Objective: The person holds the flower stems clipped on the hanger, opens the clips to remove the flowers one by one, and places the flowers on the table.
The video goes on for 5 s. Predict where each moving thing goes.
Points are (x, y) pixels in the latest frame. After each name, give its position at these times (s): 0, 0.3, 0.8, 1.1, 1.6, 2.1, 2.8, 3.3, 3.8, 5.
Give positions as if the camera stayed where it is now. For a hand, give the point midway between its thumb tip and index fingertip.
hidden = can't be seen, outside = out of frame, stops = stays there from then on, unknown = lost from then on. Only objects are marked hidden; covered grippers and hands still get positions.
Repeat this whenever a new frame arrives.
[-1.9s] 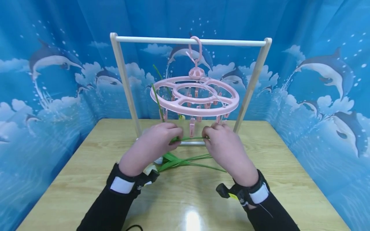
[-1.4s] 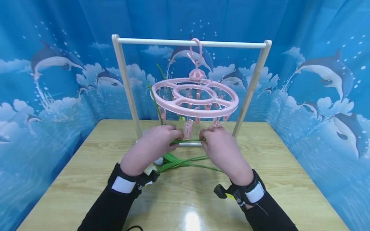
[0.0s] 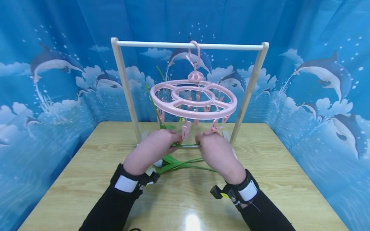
artificial tulip with green stem: (183, 146) (183, 146) (182, 147) (181, 147) (181, 148) (183, 151) (183, 152) (183, 153) (183, 155) (183, 159)
left hand: (180, 147) (180, 148) (179, 150) (179, 151) (178, 152) (178, 154) (178, 155) (178, 156) (177, 158) (175, 160)
right hand: (198, 144) (197, 144) (196, 146) (196, 146) (195, 148) (195, 152) (194, 153) (195, 153) (194, 155) (192, 159)

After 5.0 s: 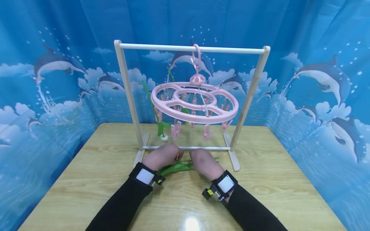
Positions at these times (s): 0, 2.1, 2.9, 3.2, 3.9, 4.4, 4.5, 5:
left hand: (176, 163) (179, 156) (172, 118) (170, 114) (180, 119) (172, 115) (174, 115) (180, 119)
right hand: (193, 162) (190, 160) (193, 140) (196, 139) (204, 122) (209, 119) (210, 118) (204, 121)

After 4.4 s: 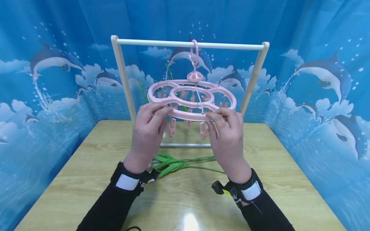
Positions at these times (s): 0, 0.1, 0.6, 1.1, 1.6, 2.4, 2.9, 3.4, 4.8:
left hand: (170, 112) (171, 112) (177, 116) (177, 117) (171, 114) (178, 121) (163, 112) (173, 115) (173, 116)

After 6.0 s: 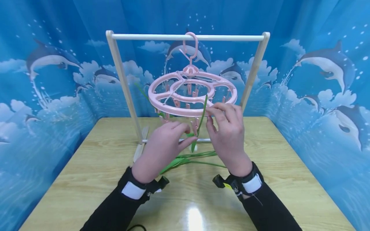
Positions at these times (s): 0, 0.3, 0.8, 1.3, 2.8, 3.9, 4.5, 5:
white tulip with green stem: (198, 128) (198, 129) (200, 127) (187, 129) (188, 128) (188, 128) (186, 132) (183, 135)
left hand: (193, 137) (195, 136) (194, 134) (189, 130) (186, 130) (183, 132) (182, 135) (180, 137)
right hand: (207, 112) (208, 112) (225, 108) (206, 116) (204, 123) (200, 128) (198, 132) (193, 135)

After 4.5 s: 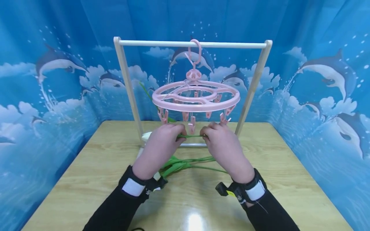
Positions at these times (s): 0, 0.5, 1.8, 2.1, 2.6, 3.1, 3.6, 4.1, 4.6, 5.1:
white tulip with green stem: (190, 136) (187, 139) (187, 145) (187, 146) (187, 149) (187, 152) (186, 154) (186, 157) stops
left hand: (185, 139) (183, 141) (183, 147) (182, 148) (182, 151) (182, 153) (181, 155) stops
right hand: (201, 137) (196, 139) (196, 145) (196, 146) (196, 148) (196, 151) (194, 154) (193, 152) (194, 155) (194, 156)

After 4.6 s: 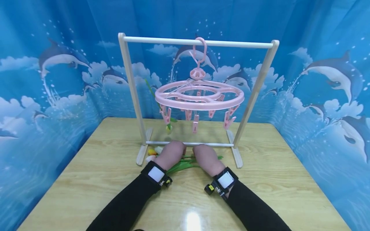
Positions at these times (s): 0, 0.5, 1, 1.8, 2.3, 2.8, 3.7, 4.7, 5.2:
left hand: (181, 154) (182, 156) (184, 156) (187, 129) (176, 107) (176, 110) (179, 113) (183, 116) (173, 110)
right hand: (196, 154) (196, 155) (194, 156) (206, 132) (207, 127) (210, 121) (218, 111) (212, 114) (216, 113)

